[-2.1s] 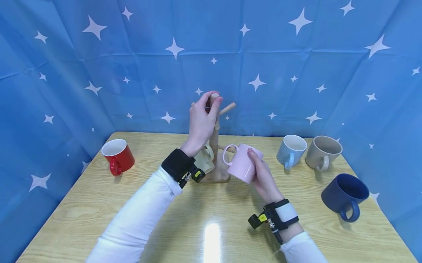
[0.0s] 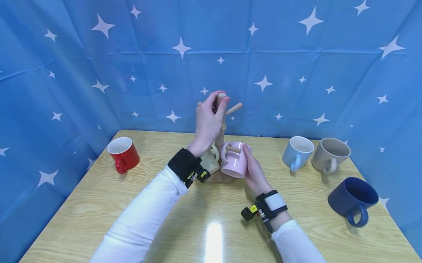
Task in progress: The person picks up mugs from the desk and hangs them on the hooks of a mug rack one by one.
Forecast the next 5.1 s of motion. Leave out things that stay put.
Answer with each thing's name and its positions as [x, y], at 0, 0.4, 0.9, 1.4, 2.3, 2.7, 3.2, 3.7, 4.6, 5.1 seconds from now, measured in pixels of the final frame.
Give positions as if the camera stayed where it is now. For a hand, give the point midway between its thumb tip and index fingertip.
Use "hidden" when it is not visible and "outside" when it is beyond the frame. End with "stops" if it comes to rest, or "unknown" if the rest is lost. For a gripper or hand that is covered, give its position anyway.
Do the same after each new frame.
left hand: [228, 97] [228, 97] [228, 97] [228, 97] [221, 94] [214, 102] [224, 123] [229, 127] [229, 127] [223, 125]
right hand: [240, 145] [240, 145] [240, 145] [239, 146] [246, 147] [256, 136] [248, 111] [234, 104] [232, 105] [237, 108]

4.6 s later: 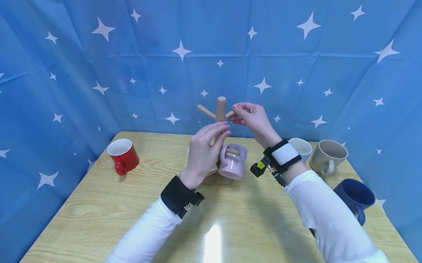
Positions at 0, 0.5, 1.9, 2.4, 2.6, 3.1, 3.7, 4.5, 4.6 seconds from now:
pink mug: [233, 161] [232, 167] [229, 176] [226, 176] [224, 176] [227, 176] [221, 176] stops
wooden mug rack: [220, 141] [222, 140] [229, 143] stops
pale yellow mug: [213, 169] [210, 157] [214, 151] [215, 151] [216, 150] [214, 151] [218, 149] stops
left hand: [229, 129] [222, 127] [212, 122] [212, 120] [211, 119] stops
right hand: [231, 107] [236, 110] [245, 123] [244, 127] [244, 127] [244, 128] [239, 131] stops

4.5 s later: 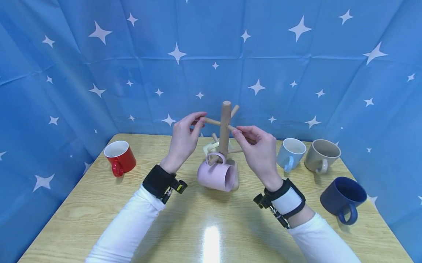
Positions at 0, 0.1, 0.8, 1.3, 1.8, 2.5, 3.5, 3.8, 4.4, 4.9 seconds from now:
pink mug: [217, 175] [217, 175] [217, 175] [214, 175] [204, 172] [207, 174] [208, 175] [208, 175] [203, 170] [204, 166]
pale yellow mug: [212, 148] [212, 147] [212, 147] [213, 147] [219, 148] [227, 149] [228, 149] [229, 150] [232, 154] [236, 158]
left hand: [205, 117] [204, 117] [205, 117] [205, 115] [202, 110] [210, 129] [222, 134] [222, 134] [217, 131] [212, 129]
right hand: [233, 131] [233, 131] [233, 131] [228, 133] [217, 136] [241, 109] [235, 113] [235, 113] [237, 115] [242, 119]

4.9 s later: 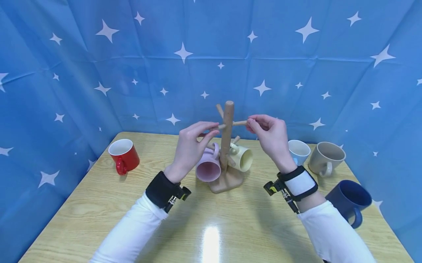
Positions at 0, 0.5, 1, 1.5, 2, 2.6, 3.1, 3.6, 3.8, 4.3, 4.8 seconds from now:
left hand: [218, 129] [215, 125] [215, 124] [207, 128] [198, 142] [176, 153] [162, 151] [139, 147] [130, 146] [115, 150] [116, 156]
right hand: [247, 119] [248, 123] [249, 124] [255, 126] [259, 139] [261, 154] [261, 157] stops

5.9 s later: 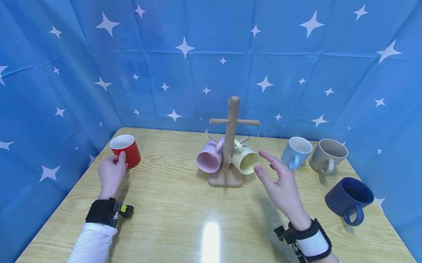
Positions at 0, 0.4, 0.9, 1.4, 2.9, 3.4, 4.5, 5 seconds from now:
red mug: [126, 151] [127, 152] [131, 157] [144, 154] [192, 158] [219, 162] [244, 171] [244, 172]
left hand: [124, 157] [121, 157] [119, 157] [129, 153] [177, 150] [200, 155] [227, 163] [226, 163]
right hand: [257, 159] [253, 161] [251, 163] [249, 164] [236, 159] [234, 163] [241, 166] [240, 165]

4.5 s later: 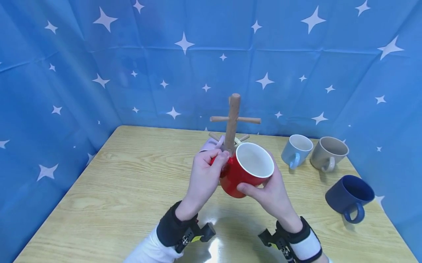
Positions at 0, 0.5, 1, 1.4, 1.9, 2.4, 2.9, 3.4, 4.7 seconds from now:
red mug: [246, 169] [246, 171] [246, 171] [246, 172] [247, 171] [249, 171] [251, 174] [250, 176] [246, 178]
left hand: [228, 161] [227, 162] [226, 162] [228, 162] [231, 155] [220, 142] [212, 113] [228, 101] [239, 100]
right hand: [242, 164] [241, 164] [242, 164] [242, 164] [244, 163] [247, 163] [251, 166] [249, 168] [247, 168]

